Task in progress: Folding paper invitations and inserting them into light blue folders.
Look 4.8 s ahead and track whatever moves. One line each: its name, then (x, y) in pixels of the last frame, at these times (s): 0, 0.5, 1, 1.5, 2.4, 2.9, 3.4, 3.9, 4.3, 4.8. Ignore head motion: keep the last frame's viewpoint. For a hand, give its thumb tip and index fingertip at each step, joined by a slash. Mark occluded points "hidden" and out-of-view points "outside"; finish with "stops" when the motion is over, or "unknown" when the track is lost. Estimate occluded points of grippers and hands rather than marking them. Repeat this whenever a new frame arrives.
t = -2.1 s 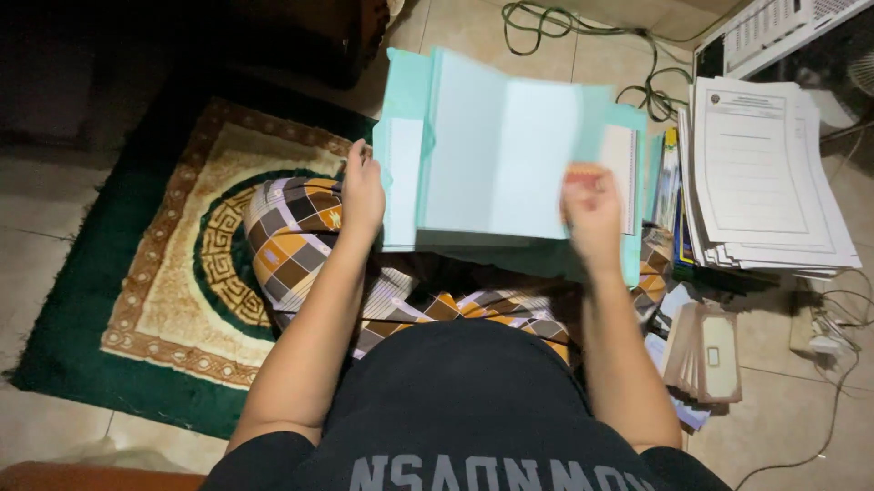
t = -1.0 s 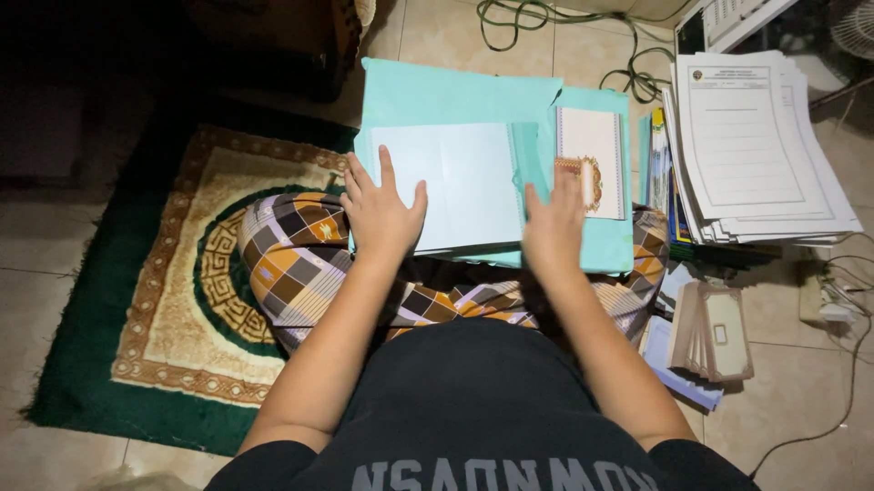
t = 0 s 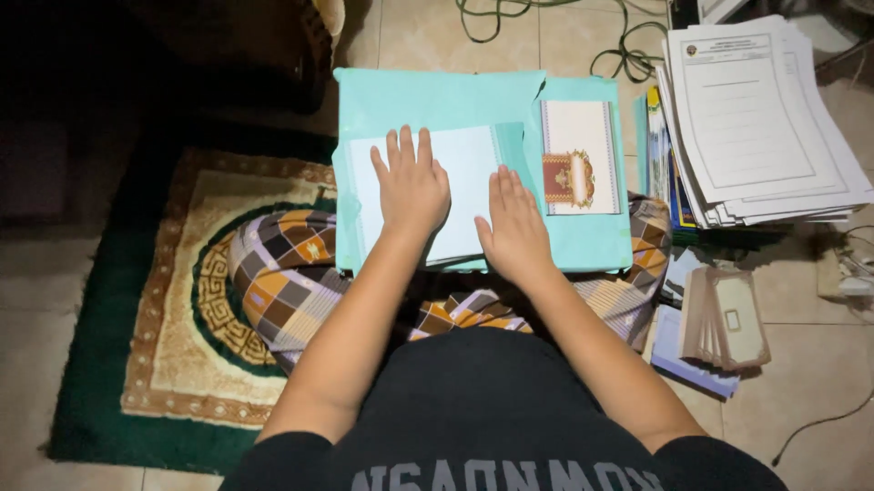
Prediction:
folded invitation card with maroon ornament: (579, 157) (579, 157) (579, 157) (579, 157) (579, 157) (579, 157) (579, 157) (581, 144) (578, 148) (498, 127)
left hand: (434, 164)/(423, 133) (440, 164)/(422, 138) (446, 166)/(422, 137) (447, 163)/(423, 137) (444, 161)/(431, 132) (446, 159)/(430, 134) (441, 160)/(427, 132) (367, 197)/(349, 162) (370, 196)/(342, 172) (359, 196)/(345, 180)
right hand: (477, 216)/(494, 176) (475, 189)/(491, 150) (469, 155)/(486, 118) (481, 220)/(495, 179) (465, 175)/(484, 136) (470, 195)/(491, 157) (517, 203)/(518, 194) (572, 153)/(580, 164) (590, 161)/(590, 160) (575, 156)/(591, 132)

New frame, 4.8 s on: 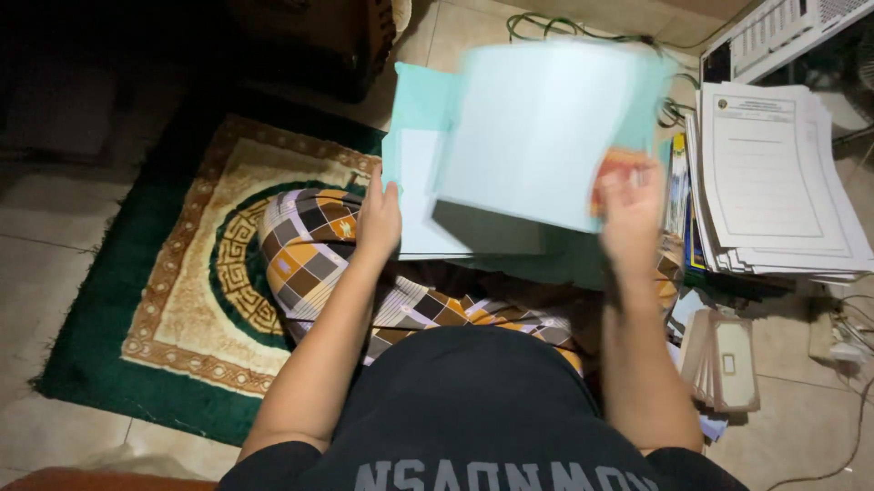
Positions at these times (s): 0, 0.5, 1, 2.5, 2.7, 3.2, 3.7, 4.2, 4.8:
folded invitation card with maroon ornament: (549, 134) (472, 194) stops
left hand: (391, 185)/(379, 168) (405, 180)/(378, 166) (411, 189)/(380, 160) (485, 178)/(471, 142) (487, 180)/(473, 143) (486, 177)/(471, 140) (490, 180)/(472, 144) (486, 234)/(483, 197) (495, 222)/(488, 184)
right hand: (610, 177)/(628, 157) (531, 211)/(544, 190) (537, 233)/(553, 190) (496, 195)/(519, 161) (505, 232)/(522, 197) (505, 206)/(522, 170) (497, 168)/(514, 135) (503, 194)/(520, 161) (505, 194)/(523, 161)

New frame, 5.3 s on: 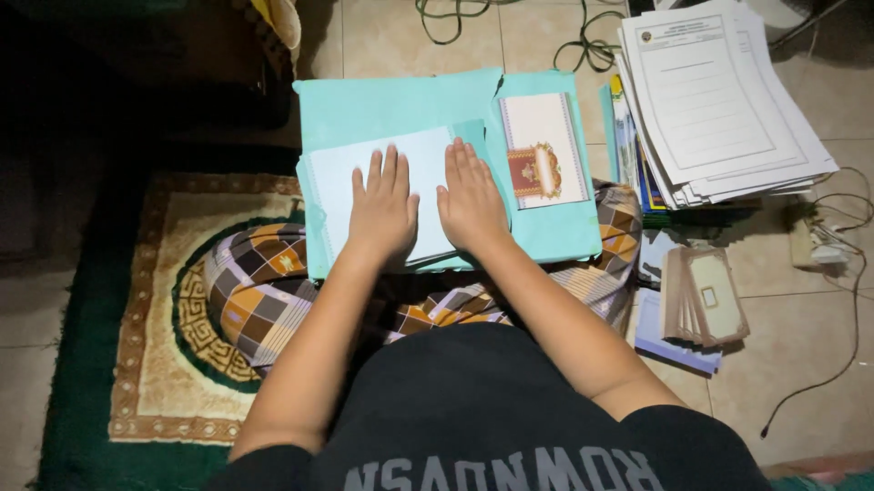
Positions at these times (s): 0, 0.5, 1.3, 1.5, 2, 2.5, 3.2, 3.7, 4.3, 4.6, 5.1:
folded invitation card with maroon ornament: (544, 150) (544, 150) (535, 143) (561, 145) (427, 168) (400, 196) (399, 199) (408, 196) stops
left hand: (415, 196)/(402, 160) (379, 204)/(364, 172) (379, 206)/(367, 176) (374, 207)/(361, 180) (309, 197)/(295, 173) (351, 205)/(311, 177) (351, 207)/(330, 174) (380, 206)/(328, 177) (382, 206)/(327, 179) (379, 205)/(329, 179) (418, 206)/(412, 171)
right hand: (440, 187)/(450, 150) (500, 182)/(524, 151) (536, 164)/(545, 162) (589, 144)/(585, 141) (488, 173)/(497, 153) (454, 195)/(477, 165) (462, 220)/(470, 183) (394, 215)/(389, 178) (442, 185)/(458, 145) (435, 189)/(453, 152) (434, 183)/(449, 145)

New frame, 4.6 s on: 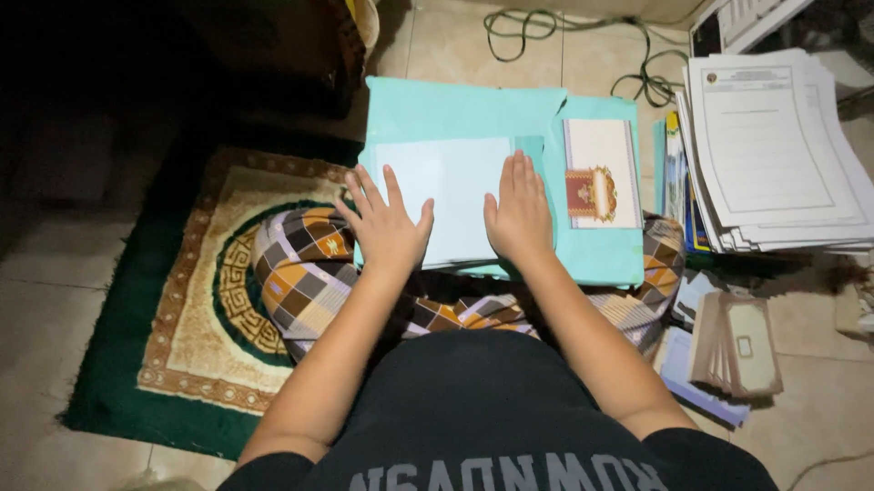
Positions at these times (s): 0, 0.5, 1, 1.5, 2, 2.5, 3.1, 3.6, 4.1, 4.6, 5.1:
folded invitation card with maroon ornament: (601, 173) (601, 173) (601, 173) (601, 173) (601, 173) (601, 173) (609, 165) (612, 165) (618, 168) (684, 128) (468, 164)
left hand: (431, 202)/(386, 170) (469, 209)/(468, 173) (459, 198)/(455, 164) (457, 192)/(451, 158) (458, 152)/(443, 122) (475, 229)/(478, 199) (422, 208)/(443, 192) (407, 205)/(433, 194) (399, 207)/(427, 198) (395, 207)/(413, 193) (343, 195)/(357, 183)
right hand: (488, 195)/(510, 161) (487, 189)/(507, 154) (490, 205)/(508, 168) (506, 232)/(516, 194) (492, 188)/(505, 149) (517, 183)/(506, 152) (565, 190)/(601, 170) (581, 190)/(615, 167) (587, 193)/(632, 178) (733, 168)/(714, 162) (540, 189)/(542, 179)

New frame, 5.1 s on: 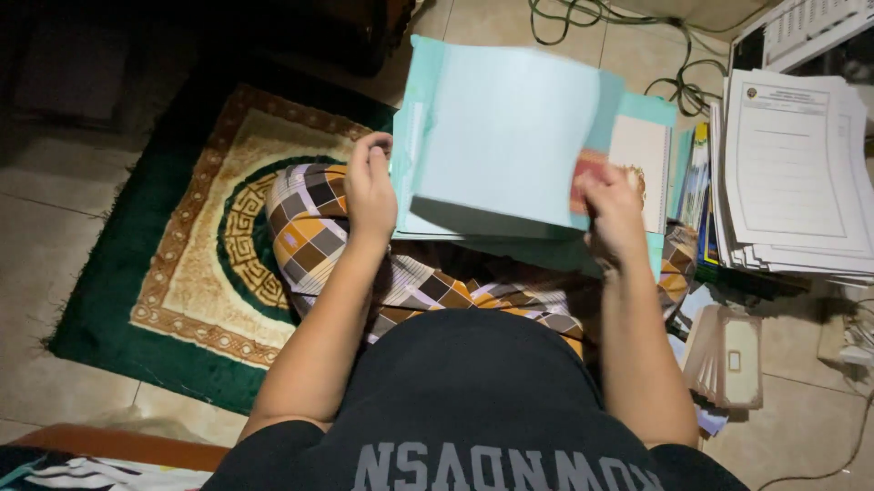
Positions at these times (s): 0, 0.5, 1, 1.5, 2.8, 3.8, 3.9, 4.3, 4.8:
folded invitation card with maroon ornament: (516, 136) (492, 169) (491, 169) (495, 169) (512, 169) stops
left hand: (376, 150)/(392, 140) (455, 172)/(445, 135) (468, 178)/(454, 142) (467, 177)/(453, 140) (503, 162)/(489, 121) (507, 160)/(490, 120) (508, 162)/(490, 121) (506, 159)/(488, 118) (496, 150)/(493, 116)
right hand: (579, 176)/(582, 167) (557, 193)/(555, 188) (547, 195)/(555, 179) (574, 221)/(581, 167) (518, 156)/(543, 122) (521, 216)/(540, 178) (520, 193)/(541, 158) (520, 183)/(544, 147) (520, 186)/(542, 150)

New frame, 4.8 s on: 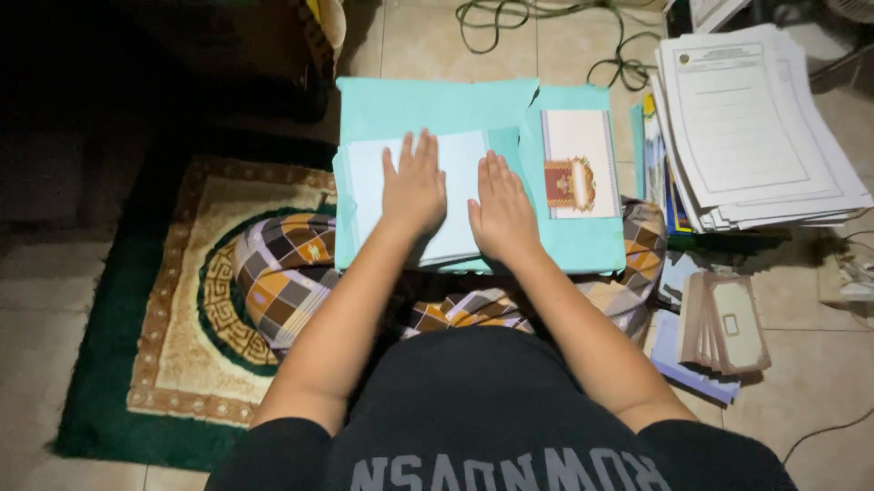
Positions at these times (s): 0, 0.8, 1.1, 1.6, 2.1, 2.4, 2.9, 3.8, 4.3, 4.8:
folded invitation card with maroon ornament: (579, 164) (579, 164) (579, 164) (579, 164) (593, 156) (595, 156) (594, 162) (611, 204) (469, 150) (429, 189)
left hand: (440, 172)/(432, 141) (441, 208)/(434, 171) (438, 206)/(432, 171) (434, 207)/(425, 169) (436, 208)/(426, 171) (435, 207)/(426, 171) (435, 207)/(428, 173) (435, 213)/(434, 181) (343, 193)/(337, 165) (423, 188)/(416, 156)
right hand: (471, 202)/(485, 163) (474, 193)/(489, 154) (480, 193)/(489, 156) (541, 187)/(575, 166) (559, 193)/(602, 169) (568, 181)/(606, 170) (561, 196)/(603, 177) (683, 223)/(668, 220) (578, 173)/(576, 165) (516, 199)/(506, 193)

